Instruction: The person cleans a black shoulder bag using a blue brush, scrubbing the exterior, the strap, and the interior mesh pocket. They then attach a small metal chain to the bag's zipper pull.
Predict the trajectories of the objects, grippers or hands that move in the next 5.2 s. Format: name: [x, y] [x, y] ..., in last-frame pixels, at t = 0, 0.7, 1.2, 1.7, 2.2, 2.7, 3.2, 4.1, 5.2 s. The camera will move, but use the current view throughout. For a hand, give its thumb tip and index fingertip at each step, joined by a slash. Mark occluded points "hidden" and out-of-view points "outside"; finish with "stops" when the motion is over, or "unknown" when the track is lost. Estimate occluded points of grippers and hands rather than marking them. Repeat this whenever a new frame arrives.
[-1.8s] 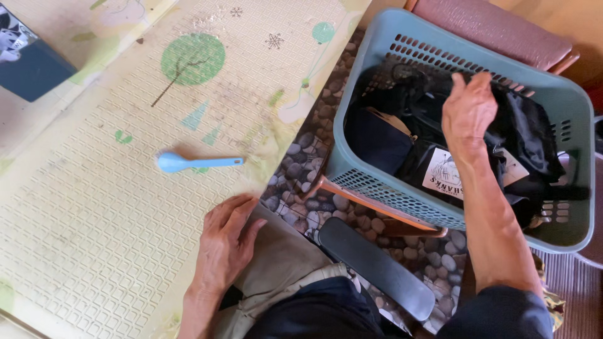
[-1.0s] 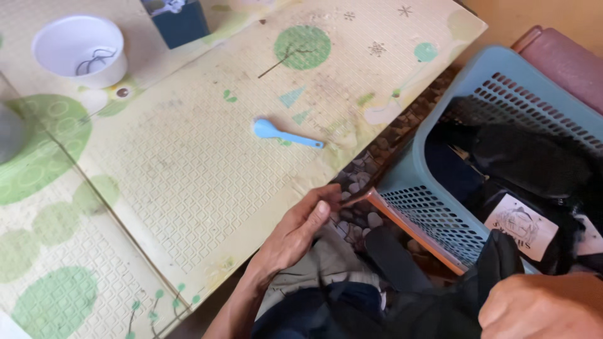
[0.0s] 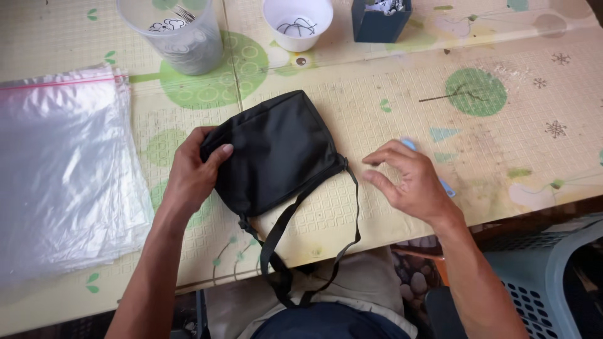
small blue brush: [424, 163] [368, 155] [290, 232] [248, 150] [197, 193] [176, 205] [240, 207] [289, 115] [236, 125]
left hand: [233, 145]/[227, 132] [242, 188]/[210, 163] [237, 186]/[222, 164] [243, 200]/[218, 176] [245, 199]/[212, 173] [236, 190]/[184, 159] [250, 196]/[222, 168] stops
right hand: [365, 173]/[364, 163] [376, 163]/[376, 157] [325, 222]/[309, 223] [297, 145]/[282, 130] [261, 171]/[250, 180] [234, 180]/[217, 185] [280, 187]/[265, 194] [312, 116]/[303, 109] [250, 128]/[242, 124]

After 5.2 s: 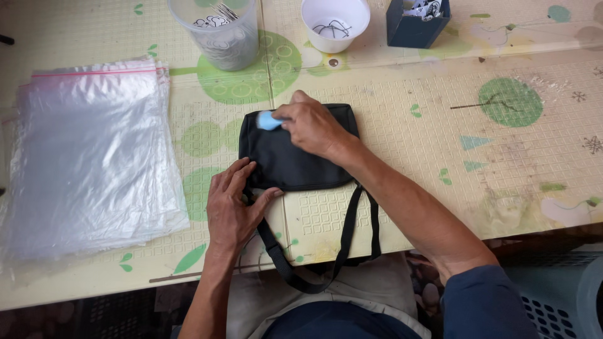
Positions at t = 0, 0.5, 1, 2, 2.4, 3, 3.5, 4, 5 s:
black shoulder bag: [298, 149] [299, 148] [298, 149] [303, 151] [307, 148] [319, 164] [322, 147] [316, 146] [332, 140]
small blue brush: [279, 121] [362, 138] [321, 178] [387, 187] [277, 188] [349, 233] [330, 200] [332, 197] [316, 180]
left hand: [282, 189]/[255, 164] [282, 188]/[255, 164] [283, 194]/[250, 162] [273, 170]/[263, 175] [271, 164]/[252, 178] [275, 168]/[264, 178] [288, 186]/[286, 170] [263, 186]/[274, 171] [282, 194]/[289, 173]
right hand: [282, 126]/[274, 121] [374, 139]/[363, 138] [328, 180]/[315, 175] [403, 208]/[393, 177] [298, 205]/[274, 185] [368, 250]/[346, 230] [340, 217]/[332, 195] [346, 210]/[330, 189] [326, 197]/[319, 173]

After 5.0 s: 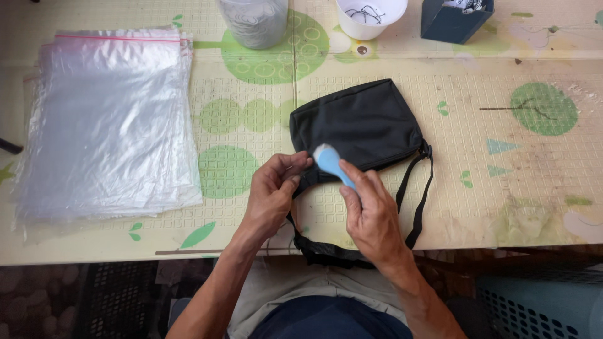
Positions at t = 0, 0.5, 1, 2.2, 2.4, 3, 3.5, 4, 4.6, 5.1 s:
black shoulder bag: [356, 128] [367, 113] [366, 110] [368, 108] [368, 109] [368, 109] [368, 110] [369, 108] [373, 110] [374, 109]
small blue brush: [336, 168] [344, 140] [317, 203] [319, 151] [312, 179] [305, 203] [322, 209] [383, 128] [352, 142] [358, 129]
left hand: [299, 180]/[307, 158] [310, 172]/[322, 164] [303, 168]/[314, 152] [297, 205]/[302, 174] [294, 204]/[292, 167] [295, 211]/[293, 165] [293, 207]/[283, 161] [319, 148]/[342, 146] [348, 163]/[349, 147] [340, 162]/[354, 150]
right hand: [346, 186]/[340, 161] [352, 155]/[344, 133] [337, 212]/[318, 198] [330, 164]/[316, 146] [321, 186]/[304, 172] [317, 215]/[295, 197] [342, 221]/[319, 201] [384, 142]/[384, 122] [361, 143]/[349, 137] [369, 127]/[361, 124]

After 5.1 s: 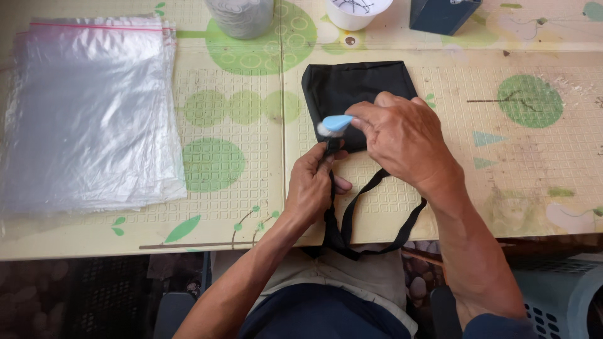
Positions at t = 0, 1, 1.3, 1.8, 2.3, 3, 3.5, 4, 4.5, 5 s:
black shoulder bag: [360, 102] [360, 99] [359, 101] [360, 98] [359, 99] [358, 98] [358, 100] [360, 100] [355, 106] [346, 105]
small blue brush: [344, 122] [353, 142] [347, 178] [338, 180] [354, 160] [349, 203] [344, 185] [347, 196] [463, 153] [413, 127]
left hand: [326, 156]/[340, 143] [331, 161]/[341, 139] [320, 171]/[335, 138] [337, 165]/[332, 129] [330, 181]/[336, 160] [325, 164]/[335, 156] [322, 166]/[332, 165] [319, 162]/[329, 158] [265, 160]/[241, 136] [384, 132]/[390, 132]
right hand: [354, 120]/[347, 117] [360, 148]/[355, 138] [357, 176]/[345, 171] [324, 196]/[351, 189] [330, 174]/[350, 184] [360, 217]/[351, 189] [353, 198]/[348, 174] [356, 211]/[350, 185] [468, 165]/[458, 164] [386, 148]/[418, 147]

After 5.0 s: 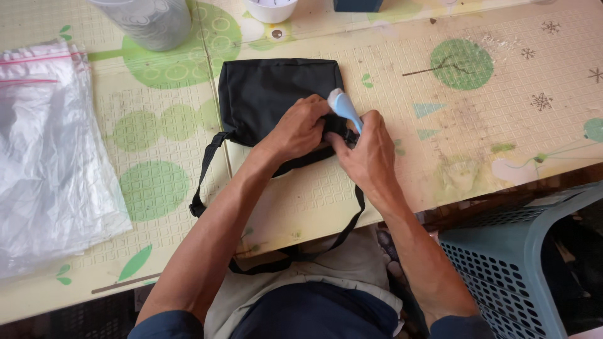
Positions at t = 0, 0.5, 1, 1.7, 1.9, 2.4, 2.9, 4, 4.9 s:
small blue brush: [350, 111] [389, 131] [347, 140] [360, 119] [361, 134] [349, 145] [352, 148] [395, 118] [368, 133]
left hand: [324, 121]/[331, 120] [342, 137]/[344, 126] [331, 148]/[329, 149] [329, 145]/[323, 122] [329, 145]/[325, 121] [327, 146]/[324, 120] [329, 143]/[337, 128] [355, 139]/[347, 131] [340, 131]/[362, 124]
right hand: [329, 137]/[359, 130] [379, 143]/[379, 143] [337, 149]/[344, 152] [366, 119]/[369, 133] [364, 130]/[372, 145] [348, 146]/[357, 154] [353, 150]/[363, 159] [375, 135]/[395, 140] [364, 140]/[376, 135]

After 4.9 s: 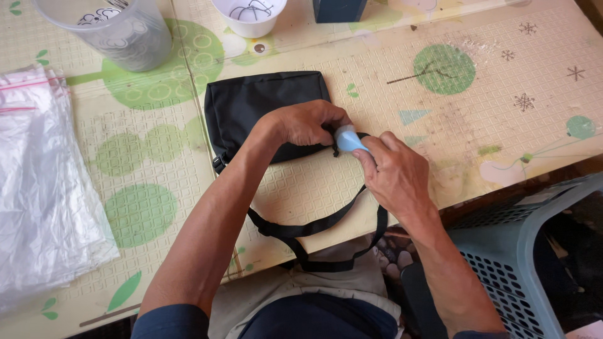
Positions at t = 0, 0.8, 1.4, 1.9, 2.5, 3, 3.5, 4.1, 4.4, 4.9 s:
black shoulder bag: [269, 115] [269, 116] [269, 116] [268, 117] [283, 117] [249, 116] [244, 138] stops
small blue brush: [356, 144] [368, 144] [399, 139] [327, 178] [452, 123] [361, 138] [284, 132] [206, 161] [206, 114] [298, 103]
left hand: [329, 142]/[351, 135] [345, 141]/[353, 132] [336, 158]/[344, 120] [305, 167]/[312, 120] [340, 123]/[325, 131] [193, 137]/[193, 149] [202, 179]/[178, 176] [220, 182]/[172, 154] [220, 178]/[183, 141] [223, 174]/[199, 158]
right hand: [353, 152]/[364, 146] [365, 150]/[374, 145] [397, 146]/[408, 128] [331, 180]/[319, 167] [461, 120]/[435, 126] [367, 118]/[354, 135] [283, 141]/[299, 145] [211, 156]/[201, 159] [210, 112]/[201, 109] [307, 105]/[301, 99]

